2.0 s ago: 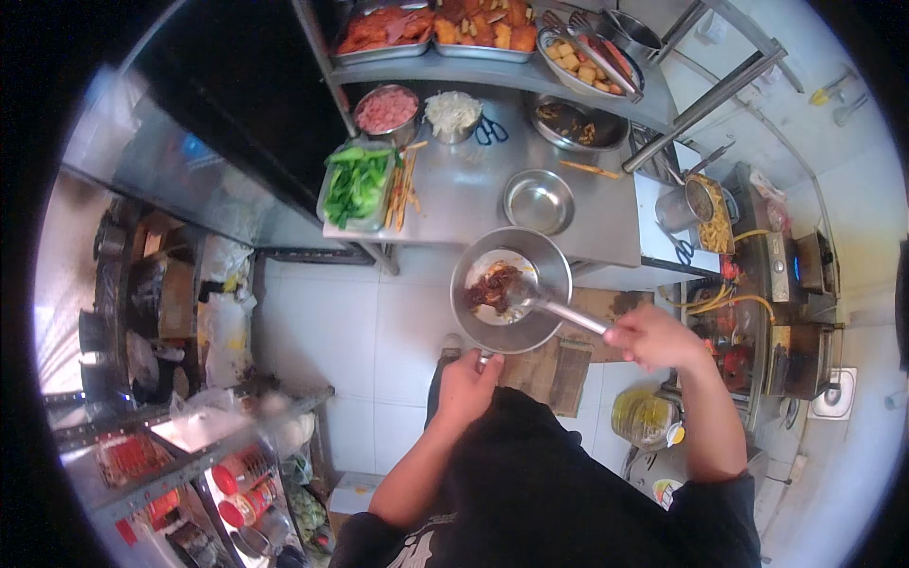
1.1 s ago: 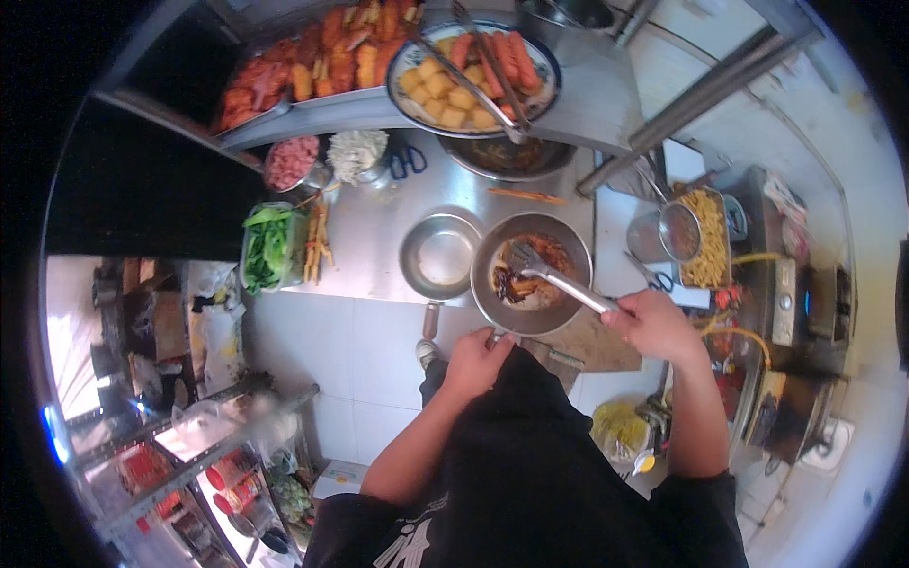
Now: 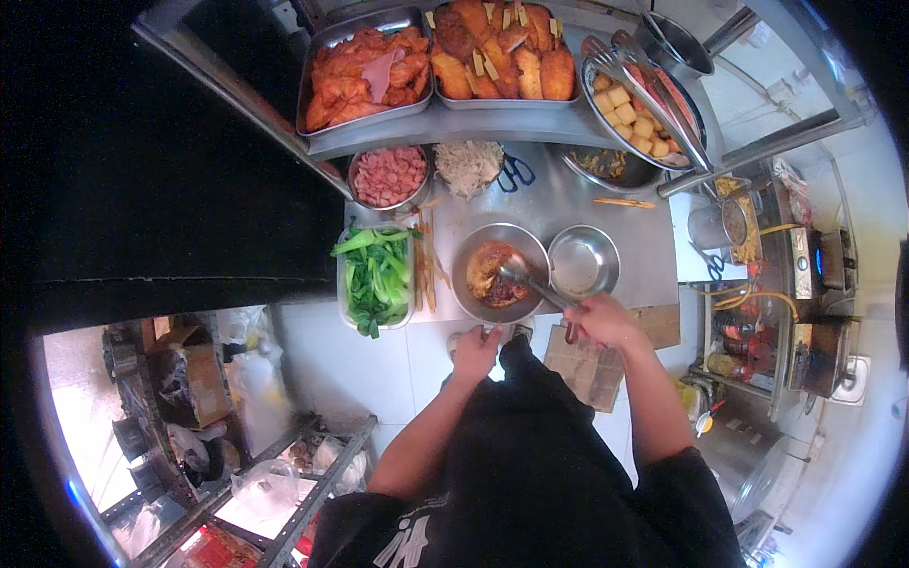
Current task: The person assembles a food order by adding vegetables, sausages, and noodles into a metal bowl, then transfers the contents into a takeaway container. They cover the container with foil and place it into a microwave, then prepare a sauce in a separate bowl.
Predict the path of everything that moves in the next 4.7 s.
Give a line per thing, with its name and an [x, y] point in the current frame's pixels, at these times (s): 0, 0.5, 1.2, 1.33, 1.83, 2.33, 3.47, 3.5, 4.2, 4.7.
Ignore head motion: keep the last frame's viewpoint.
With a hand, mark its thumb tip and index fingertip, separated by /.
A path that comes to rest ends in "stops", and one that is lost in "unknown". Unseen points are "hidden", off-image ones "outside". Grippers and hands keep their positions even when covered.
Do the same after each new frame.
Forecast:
steel mixing tongs: [540, 288] [538, 269] [542, 266] [531, 288] [550, 276] [519, 286] [524, 279] [524, 278] [531, 282] [568, 290]
bok choy sprig: hidden hidden hidden hidden hidden hidden [334, 251] [336, 253] [361, 262] [510, 269]
left hand: [501, 327]/[491, 346] [493, 316]/[483, 330] [341, 298]/[337, 299] [346, 304]/[341, 305] [328, 363]/[329, 364] [363, 269]/[354, 259] [302, 245]/[302, 229] [300, 242]/[301, 225] [320, 234]/[330, 216] [441, 248]/[456, 221]
right hand: [563, 310]/[576, 330] [560, 288]/[579, 309] [562, 287]/[583, 299] [553, 298]/[575, 303] [567, 287]/[589, 303] [536, 304]/[553, 323] [543, 317]/[556, 326] [543, 317]/[557, 326] [551, 326]/[557, 335] [579, 337]/[585, 340]

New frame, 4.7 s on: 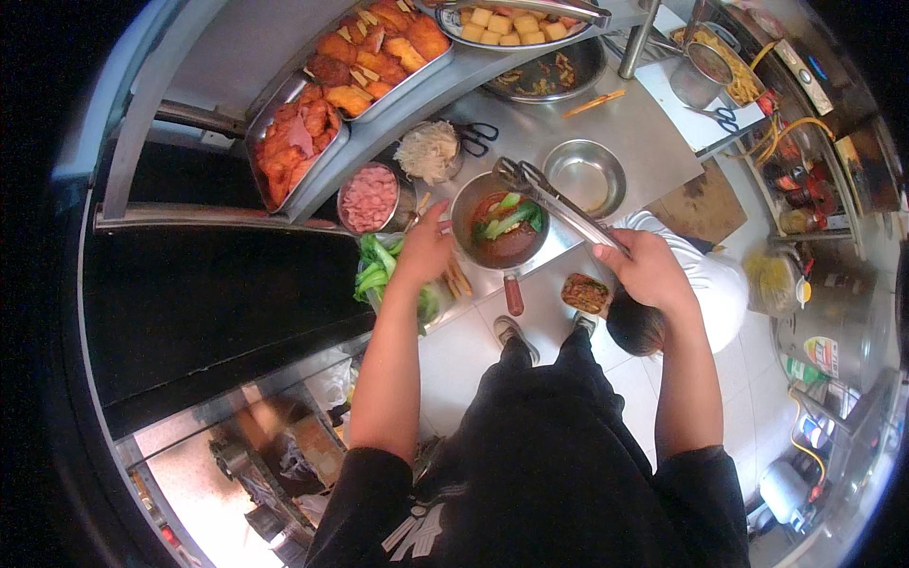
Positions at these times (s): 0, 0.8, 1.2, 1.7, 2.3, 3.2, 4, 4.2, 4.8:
steel mixing tongs: [565, 210] [544, 240] [548, 244] [576, 222] [560, 205] [546, 225] [538, 212] [536, 208] [567, 195]
bok choy leaf: hidden [378, 272] [382, 261] [413, 235] [488, 220] hidden hidden hidden hidden
handful of sausage slices: hidden hidden hidden hidden hidden hidden [423, 209] [464, 206] [497, 207]
left hand: [445, 235]/[446, 206] [373, 290]/[368, 286] [378, 268]/[380, 271] [385, 241]/[377, 231] [388, 308]/[381, 304] [367, 189]/[366, 193] [414, 199]/[419, 199] [463, 200]/[467, 202] [489, 216]/[489, 206]
right hand: [598, 250]/[612, 251] [574, 269]/[583, 251] [582, 274]/[590, 249] [610, 258]/[614, 235] [594, 240]/[601, 214] [585, 252]/[593, 223] [578, 244]/[584, 217] [580, 239]/[586, 210] [606, 234]/[608, 210]

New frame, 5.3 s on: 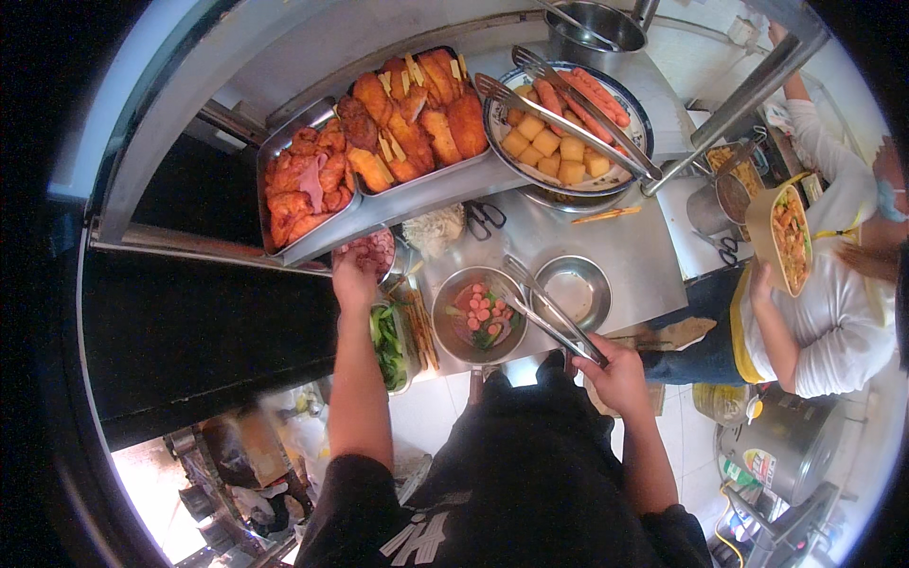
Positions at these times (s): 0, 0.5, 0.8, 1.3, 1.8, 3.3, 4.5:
steel mixing pan with wooden handle: [479, 315] [479, 315] [479, 315] [479, 315] [469, 316] [748, 251] [747, 261]
steel mixing tongs: [551, 318] [555, 319] [557, 314] [572, 325] [685, 325] [784, 221] [787, 218]
left hand: [368, 260]/[366, 253] [368, 251]/[364, 245] [394, 276]/[390, 276] [470, 369]/[475, 375] [472, 379]/[467, 398] [752, 292]/[741, 304] [749, 305]/[738, 316]
right hand: [575, 362]/[584, 336] [580, 366]/[588, 336] [579, 363]/[590, 338] [593, 357]/[600, 335] [687, 371]/[692, 357] [803, 249]/[796, 247] [808, 243]/[803, 239]

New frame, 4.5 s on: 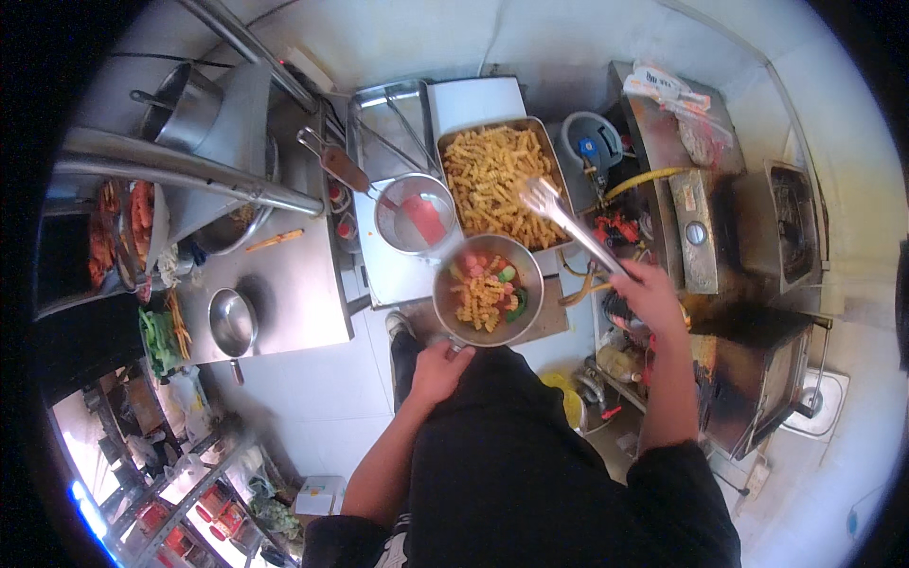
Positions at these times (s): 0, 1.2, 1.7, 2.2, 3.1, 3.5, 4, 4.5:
steel mixing pan with wooden handle: [487, 290] [526, 250] [519, 253] [452, 278] [305, 348] [270, 288] stops
steel mixing tongs: [579, 234] [573, 267] [611, 245] [500, 287] [274, 389] [280, 327] [256, 309] [255, 313]
small empty steel pan with wooden handle: [232, 322] [232, 322] [232, 322] [232, 322] [232, 322] [232, 322] [217, 312] [175, 316]
left hand: [469, 351]/[456, 359] [506, 313]/[484, 324] [496, 326]/[475, 331] [445, 375]/[435, 373] [330, 407]/[329, 415] [284, 365]/[277, 363] [237, 352]/[237, 359] [170, 336]/[160, 328]
right hand: [613, 281]/[614, 270] [621, 315]/[622, 283] [644, 305]/[648, 272] [617, 335]/[611, 288] [365, 395]/[364, 356] [344, 337]/[352, 309] [324, 322]/[328, 295] [313, 341]/[328, 308]

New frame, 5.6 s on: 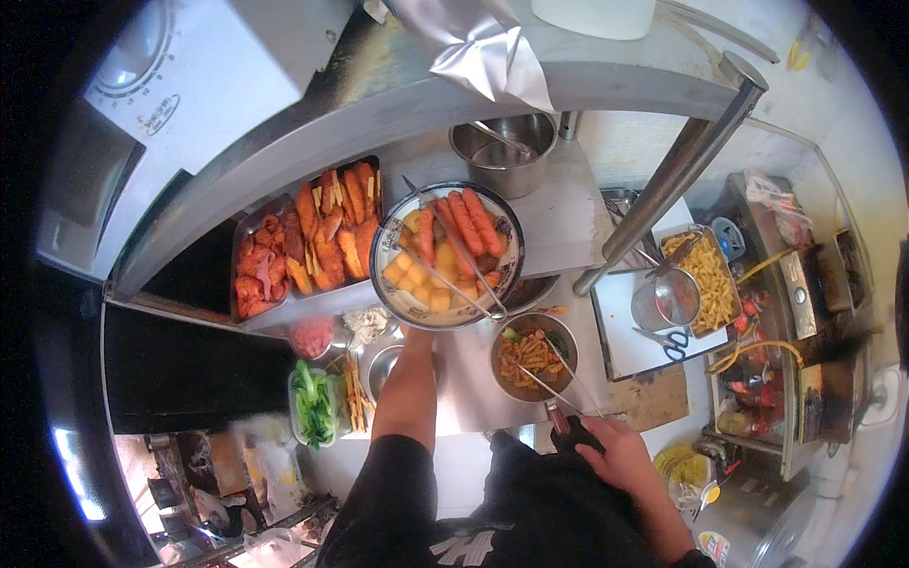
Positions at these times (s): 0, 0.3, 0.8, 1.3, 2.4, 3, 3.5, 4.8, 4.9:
dark-handled kitchen scissors: hidden hidden [550, 394] [521, 248] [585, 430] [553, 434] [575, 422] stops
slotted steel serving tongs: [452, 256] [452, 256] [452, 256] [413, 260] stops
orange-striped fish ball: [490, 280] [490, 280] [490, 280] [488, 276] [523, 410] [530, 392] [529, 341] stops
brown meatball: [487, 264] [487, 264] [487, 264] [487, 264] [487, 264] [487, 264] [487, 264] [524, 388] [522, 384]
left hand: [435, 303]/[426, 293] [446, 321]/[438, 309] [538, 429]/[536, 403] [432, 342]/[426, 325] [510, 408]/[511, 400] [516, 399]/[517, 392] [531, 379]/[527, 362] [509, 402]/[506, 371] [514, 397]/[510, 370]
right hand: [581, 449]/[586, 420] [570, 452]/[571, 423] [548, 417]/[542, 380] [570, 252]/[566, 249] [594, 454]/[580, 428] [542, 452]/[549, 427] [562, 436]/[570, 424] [576, 446]/[584, 416] [574, 446]/[582, 416]

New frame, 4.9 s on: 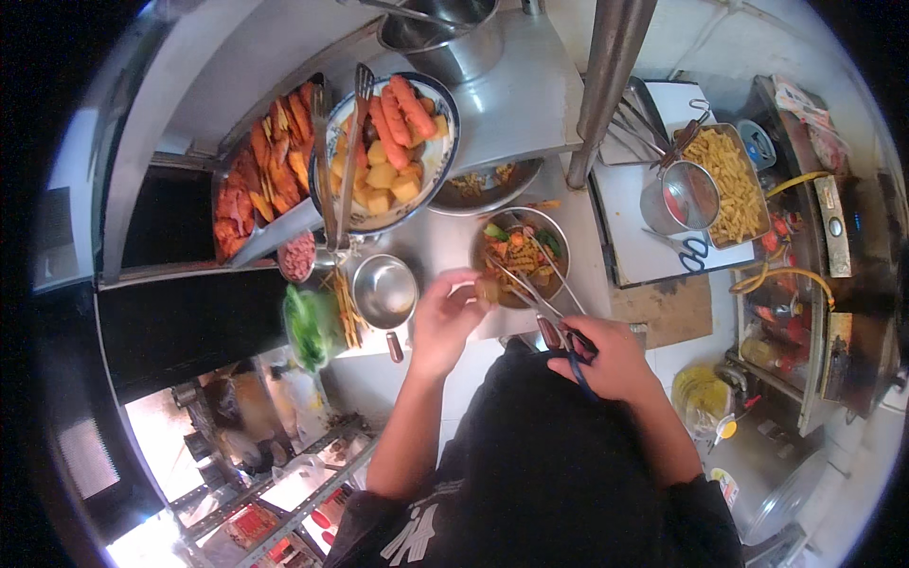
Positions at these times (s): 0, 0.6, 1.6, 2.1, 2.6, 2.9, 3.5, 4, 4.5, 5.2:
dark-handled kitchen scissors: [562, 329] [549, 303] [568, 320] [570, 301] [573, 305] [573, 306] [530, 339] [533, 320] [541, 321] [612, 297]
brown meatball: [486, 290] [499, 263] hidden hidden hidden hidden hidden hidden hidden hidden
golden-orange fish ball: hidden hidden hidden hidden hidden [415, 163] [498, 298] [511, 285] [509, 285] hidden
left hand: [476, 305]/[469, 274] [494, 270]/[489, 251] [517, 283]/[517, 263] [416, 170]/[424, 159] [409, 163]/[419, 153] [406, 167]/[410, 144] [497, 314]/[496, 290] [506, 297]/[504, 284] [496, 293]/[500, 277] [498, 282]/[491, 268]
right hand: [553, 366]/[566, 330] [541, 325]/[560, 310] [549, 336]/[573, 328] [559, 328]/[582, 314] [564, 328]/[585, 312] [563, 331]/[585, 312] [512, 375]/[531, 326] [521, 357]/[541, 332] [526, 355]/[551, 332] [591, 304]/[617, 292]

